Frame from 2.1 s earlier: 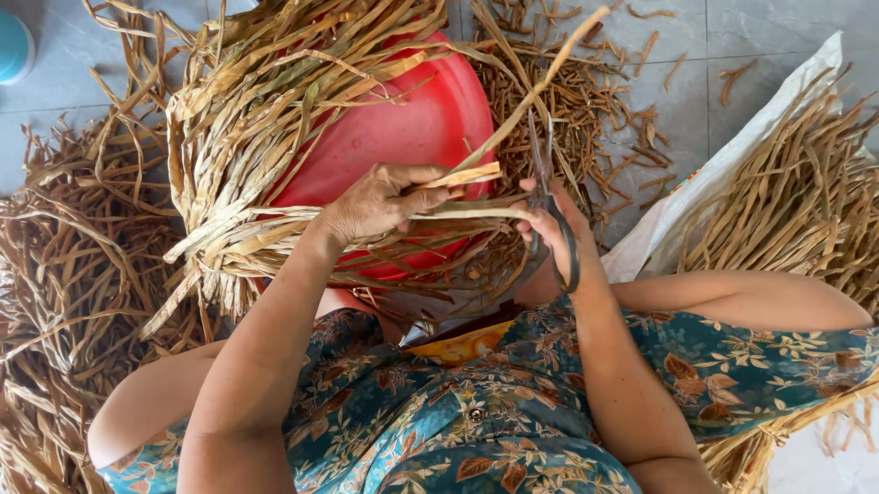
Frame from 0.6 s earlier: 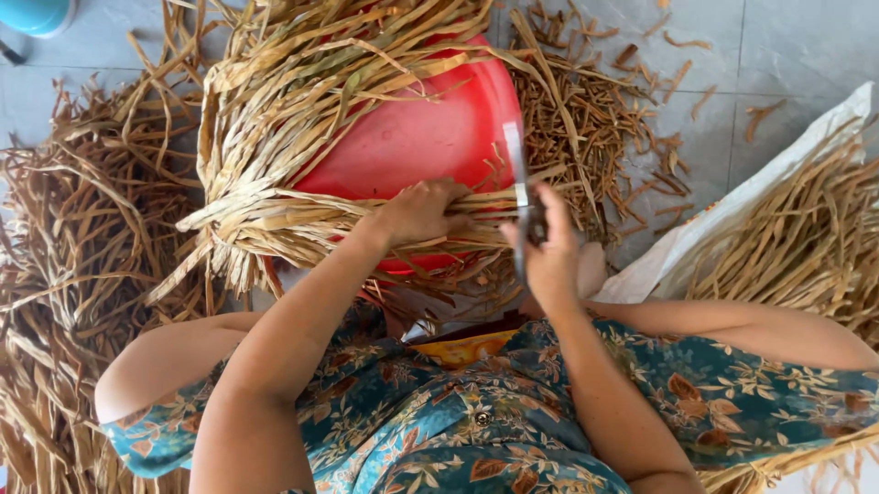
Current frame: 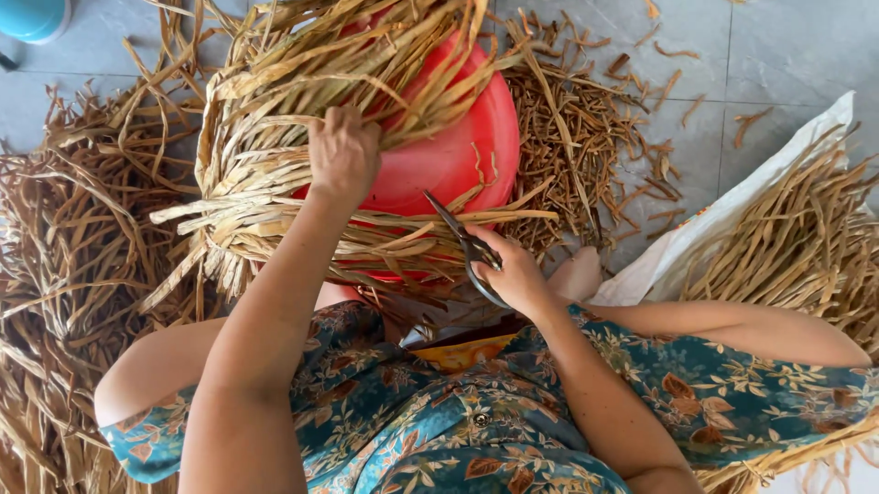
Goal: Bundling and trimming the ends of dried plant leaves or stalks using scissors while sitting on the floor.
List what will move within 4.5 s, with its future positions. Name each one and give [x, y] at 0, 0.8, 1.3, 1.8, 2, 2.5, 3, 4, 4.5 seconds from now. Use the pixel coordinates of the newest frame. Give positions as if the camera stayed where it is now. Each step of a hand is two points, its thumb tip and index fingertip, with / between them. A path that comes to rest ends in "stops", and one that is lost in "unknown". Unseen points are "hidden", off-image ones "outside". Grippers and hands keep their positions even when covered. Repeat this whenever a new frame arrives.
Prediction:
black-handled scissors: [466, 243] [512, 216] [501, 213] [492, 221] [480, 221] [543, 208] [553, 214] [523, 220] [528, 218]
bunch of dried stalks: [398, 121] [434, 109] [428, 120] [431, 128] [435, 130] [449, 122] [442, 103] [448, 110] [447, 110]
left hand: [373, 148]/[355, 135] [431, 129]/[437, 132] [419, 123]/[427, 127] [425, 136]/[436, 150] [429, 145]/[434, 155] [444, 139]/[445, 135] [441, 121]/[442, 110] [444, 133]/[445, 123] [443, 143]/[450, 124]
right hand: [472, 266]/[468, 226] [500, 235]/[509, 199] [484, 246]/[503, 197] [478, 250]/[494, 203] [468, 256]/[486, 207] [526, 228]/[540, 190] [534, 237]/[549, 189] [513, 245]/[515, 202] [519, 238]/[514, 204]

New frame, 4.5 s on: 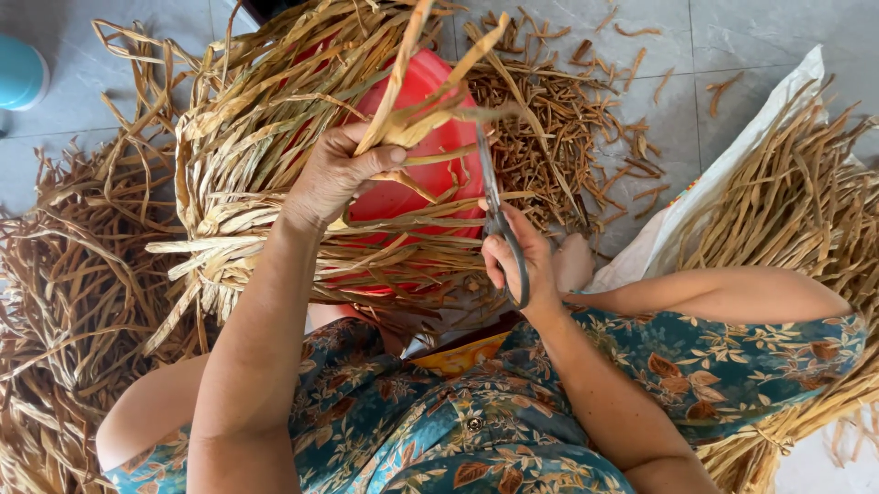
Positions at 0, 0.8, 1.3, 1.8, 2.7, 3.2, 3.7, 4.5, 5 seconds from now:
black-handled scissors: [497, 217] [511, 225] [571, 214] [524, 211] [442, 266] [446, 245] [396, 200] [413, 201] [398, 205]
bunch of dried stalks: [398, 123] [429, 165] [386, 132] [429, 167] hidden hidden hidden hidden hidden
left hand: [399, 156]/[404, 137] [415, 198]/[431, 178] [386, 161]/[398, 132] [429, 193]/[432, 183] [338, 166]/[309, 151] [336, 149]/[337, 156] [327, 139]/[345, 145] [343, 155]/[345, 147] [320, 147]/[349, 159]
right hand: [490, 238]/[482, 205] [501, 247]/[500, 203] [561, 232]/[558, 195] [496, 252]/[524, 191] [454, 286]/[444, 254] [460, 272]/[449, 227] [398, 246]/[404, 189] [402, 240]/[416, 186] [388, 239]/[394, 191]

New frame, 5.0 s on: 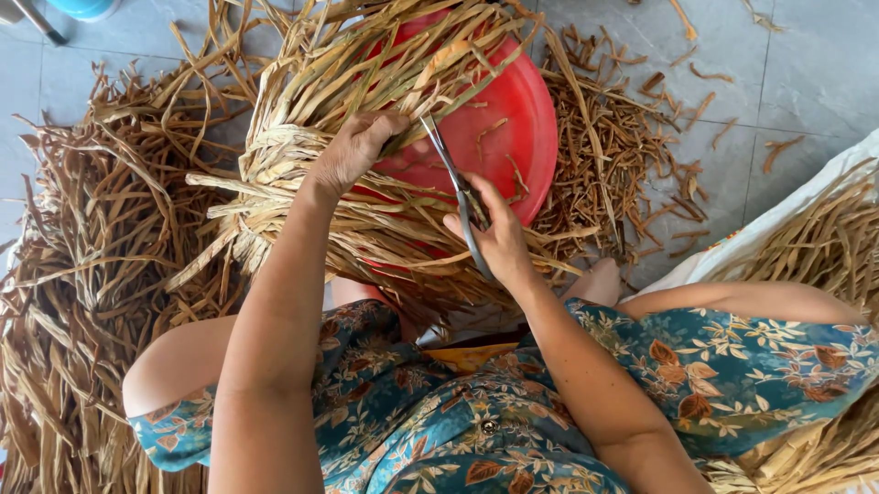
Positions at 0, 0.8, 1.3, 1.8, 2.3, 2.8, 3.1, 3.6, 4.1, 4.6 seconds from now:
black-handled scissors: [460, 189] [492, 172] [545, 174] [525, 197] [530, 199] [504, 194] [523, 184] [563, 174] [464, 205] [450, 251]
bunch of dried stalks: [423, 107] [432, 130] [449, 136] [450, 114] [426, 93] [445, 132] [442, 136] [438, 135] hidden hidden
left hand: [403, 118]/[421, 136] [410, 117]/[434, 122] [441, 167]/[442, 132] [440, 136]/[446, 115] [428, 120]/[438, 111] [437, 154]/[434, 158] [433, 149]/[437, 150] [429, 151]/[430, 154] [448, 216]/[451, 181] [375, 125]/[366, 103]
right hand: [444, 219]/[458, 176] [478, 205]/[493, 164] [526, 194]/[538, 160] [511, 219]/[516, 179] [511, 213]/[514, 185] [476, 225]/[503, 175] [494, 218]/[517, 172] [536, 199]/[548, 166] [457, 230]/[466, 187] [458, 267]/[449, 226]

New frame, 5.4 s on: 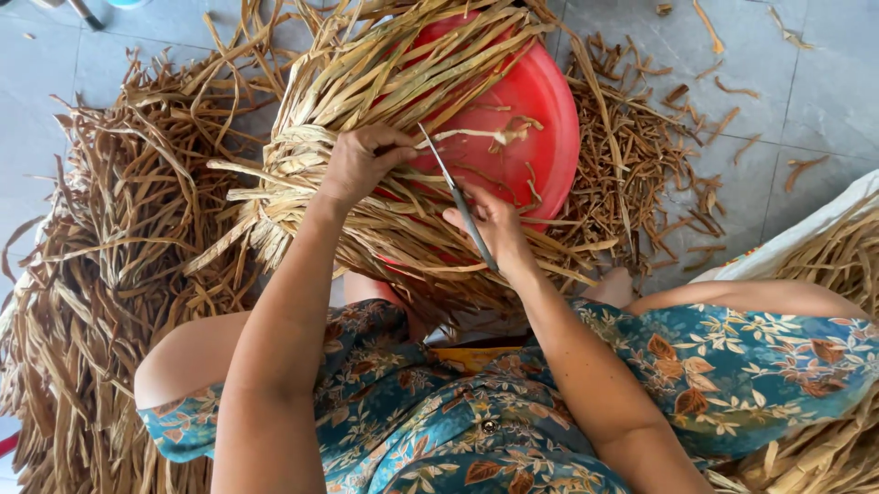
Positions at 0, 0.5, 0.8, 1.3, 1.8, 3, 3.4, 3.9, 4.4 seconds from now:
black-handled scissors: [456, 195] [520, 192] [589, 179] [583, 174] [489, 216] [498, 197] [504, 214] [494, 221] [520, 206]
bunch of dried stalks: hidden [433, 85] [454, 86] [462, 95] [442, 81] [436, 87] [444, 93] [446, 89] [470, 98]
left hand: [413, 153]/[411, 143] [437, 146]/[407, 100] [426, 139]/[413, 121] [460, 125]/[464, 124] [446, 123]/[446, 112] [442, 124]/[446, 105] [450, 134]/[453, 124] [445, 135]/[456, 124] [461, 122]/[470, 129]
right hand: [449, 216]/[458, 185] [514, 199]/[506, 188] [583, 189]/[582, 172] [578, 185]/[573, 165] [478, 245]/[487, 206] [484, 226]/[498, 190] [491, 235]/[500, 203] [483, 240]/[487, 215] [498, 237]/[521, 196]

